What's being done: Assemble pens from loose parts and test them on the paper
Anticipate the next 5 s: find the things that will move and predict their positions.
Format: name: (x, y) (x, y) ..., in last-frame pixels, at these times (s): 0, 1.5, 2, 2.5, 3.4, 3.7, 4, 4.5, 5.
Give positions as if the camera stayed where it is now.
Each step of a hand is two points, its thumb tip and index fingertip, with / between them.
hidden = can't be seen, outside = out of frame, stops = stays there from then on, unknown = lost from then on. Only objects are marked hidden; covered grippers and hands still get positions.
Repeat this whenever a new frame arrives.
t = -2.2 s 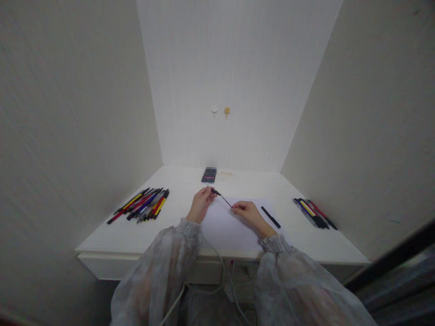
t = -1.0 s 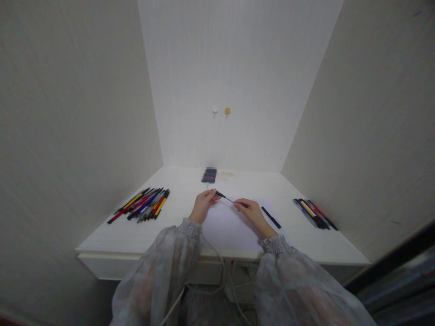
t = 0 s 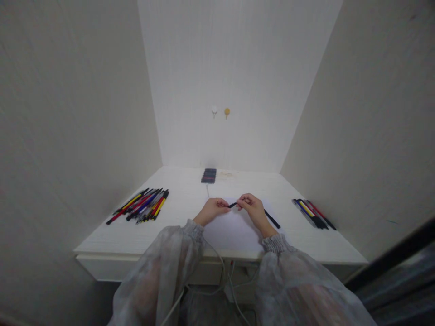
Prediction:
black pen front section: (231, 206) (222, 200) (222, 200) (221, 201) (219, 200) stops
thin ink refill: (237, 203) (226, 192) (226, 193) (224, 194) (220, 192) (218, 192) (218, 192) (221, 193) (216, 191)
black pen barrel: (272, 219) hidden hidden hidden (268, 214) (260, 206) (243, 208) (242, 209) (236, 210)
left hand: (231, 210)/(229, 207) (226, 205)/(228, 199) stops
right hand: (238, 201)/(239, 201) (265, 216)/(264, 216) (267, 217)/(264, 217) (239, 206)/(237, 205) (271, 216)/(273, 216) (261, 209)/(260, 210) (243, 210)/(241, 210) (242, 210)/(239, 210) (236, 209)/(236, 211)

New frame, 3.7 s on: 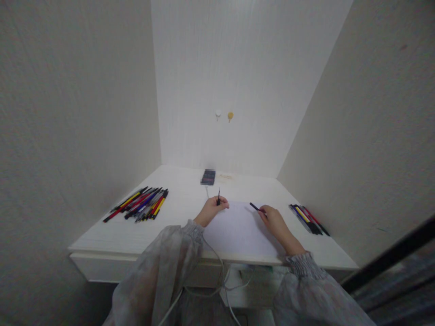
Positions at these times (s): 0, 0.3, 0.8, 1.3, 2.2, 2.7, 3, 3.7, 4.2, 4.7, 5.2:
black pen front section: (218, 201) (219, 201) (220, 204) (218, 201) (223, 203) (222, 205) (221, 204) (222, 209) stops
thin ink refill: (219, 194) (219, 194) (222, 195) (217, 193) (231, 198) (230, 203) (231, 206) hidden hidden hidden hidden
black pen barrel: (259, 210) (243, 211) (242, 212) (237, 212) (247, 202) (250, 206) (250, 210) (241, 213) stops
left hand: (229, 204)/(227, 204) (229, 205)/(227, 204) (231, 208)/(229, 207) (229, 206)/(226, 204) (229, 203)/(228, 204) (229, 207)/(228, 207) (228, 208)/(228, 206) (231, 215)/(231, 204) (231, 217)/(232, 207) stops
right hand: (259, 212)/(258, 214) (243, 212)/(240, 212) (242, 213)/(239, 213) (236, 212)/(236, 213) (247, 203)/(246, 202) (250, 208)/(248, 206) (250, 211)/(249, 210) (242, 215)/(241, 214) (241, 214)/(238, 219) (240, 219)/(240, 215) (241, 219)/(241, 211)

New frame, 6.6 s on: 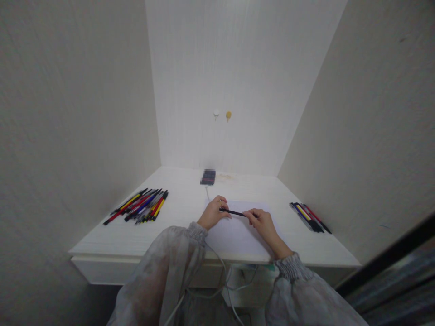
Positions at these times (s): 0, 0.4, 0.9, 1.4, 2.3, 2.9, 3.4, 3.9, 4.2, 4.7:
black pen front section: (223, 210) (223, 210) (223, 210) (223, 208) (252, 208) (253, 209) (253, 209) (253, 190) (252, 200) (253, 197)
black pen barrel: (243, 215) (242, 214) (243, 212) (241, 211) (268, 200) (268, 200) (268, 201) (269, 195) stops
left hand: (232, 217)/(229, 211) (232, 216)/(229, 210) (232, 216)/(229, 211) (232, 214)/(227, 209) (225, 205)/(222, 210) stops
right hand: (244, 213)/(245, 219) (246, 211)/(246, 220) (243, 215)/(244, 211) (244, 206)/(245, 215) (278, 192)/(272, 194) (276, 192)/(271, 193) (276, 192)/(270, 193) (270, 189)/(267, 191) (281, 189)/(269, 192) (277, 187)/(272, 195)

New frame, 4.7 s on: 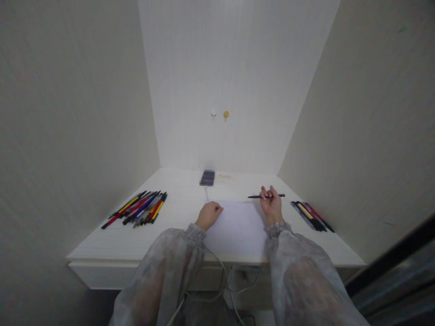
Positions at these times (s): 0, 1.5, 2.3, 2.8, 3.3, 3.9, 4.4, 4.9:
black pen front section: (254, 197) (246, 202) (251, 198) (253, 202) (252, 200) (253, 204) (280, 202) hidden
black pen barrel: (272, 196) (254, 195) (266, 197) (268, 193) (269, 192) (256, 191) (288, 211) (296, 211)
right hand: (277, 185)/(272, 194) (241, 201)/(245, 205) (246, 194)/(250, 197) (263, 186)/(259, 191) (278, 189)/(267, 197) (251, 191)/(250, 193) (286, 209)/(287, 209) (296, 213)/(297, 214)

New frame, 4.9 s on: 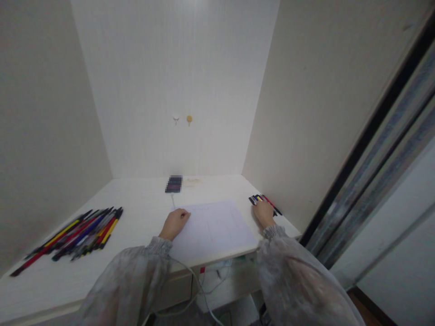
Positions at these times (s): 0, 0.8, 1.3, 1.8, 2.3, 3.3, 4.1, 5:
black pen barrel: (255, 204) (259, 208) (262, 211) stops
clear pen front section with refill: hidden hidden hidden hidden hidden (193, 213) (197, 206) (196, 205)
left hand: (190, 213)/(189, 218) (190, 213)/(190, 217) (183, 205)/(184, 207) (115, 225)/(114, 223) (108, 228)/(108, 225) (196, 203)/(197, 210) (197, 209)/(195, 210) (194, 205)/(193, 207)
right hand: (255, 206)/(257, 206) (238, 194)/(240, 197) (204, 204)/(203, 209) (205, 204)/(204, 208) (204, 205)/(204, 211) (199, 206)/(196, 205) (202, 200)/(203, 202) (202, 202)/(202, 201)

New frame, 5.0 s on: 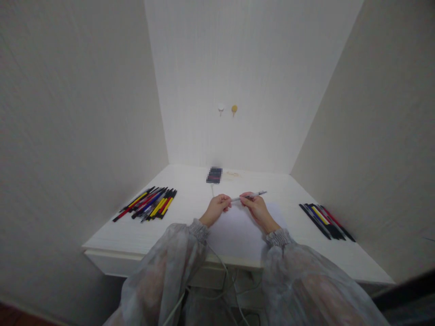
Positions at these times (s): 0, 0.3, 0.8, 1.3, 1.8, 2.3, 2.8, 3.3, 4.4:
clear pen front section with refill: (234, 200) (233, 202) (233, 198) (229, 197) (227, 197) (227, 196) (227, 195) (229, 197) (230, 200)
clear pen barrel with black clicker: (256, 195) (254, 195) (255, 195) (252, 195) (250, 197) (251, 197) (268, 193) (267, 200) (271, 214)
left hand: (233, 200)/(231, 202) (230, 198)/(229, 208) (230, 198)/(229, 201) (223, 192)/(225, 207) (220, 191)/(221, 204) (219, 191)/(221, 203) (218, 191)/(220, 202) (221, 192)/(221, 203) (224, 194)/(222, 204)
right hand: (241, 199)/(241, 197) (239, 200)/(239, 200) (245, 193)/(243, 194) (245, 197)/(247, 195) (246, 199)/(248, 197) (249, 195)/(250, 197) (273, 186)/(273, 193) (267, 187)/(265, 198) (273, 209)/(276, 210)

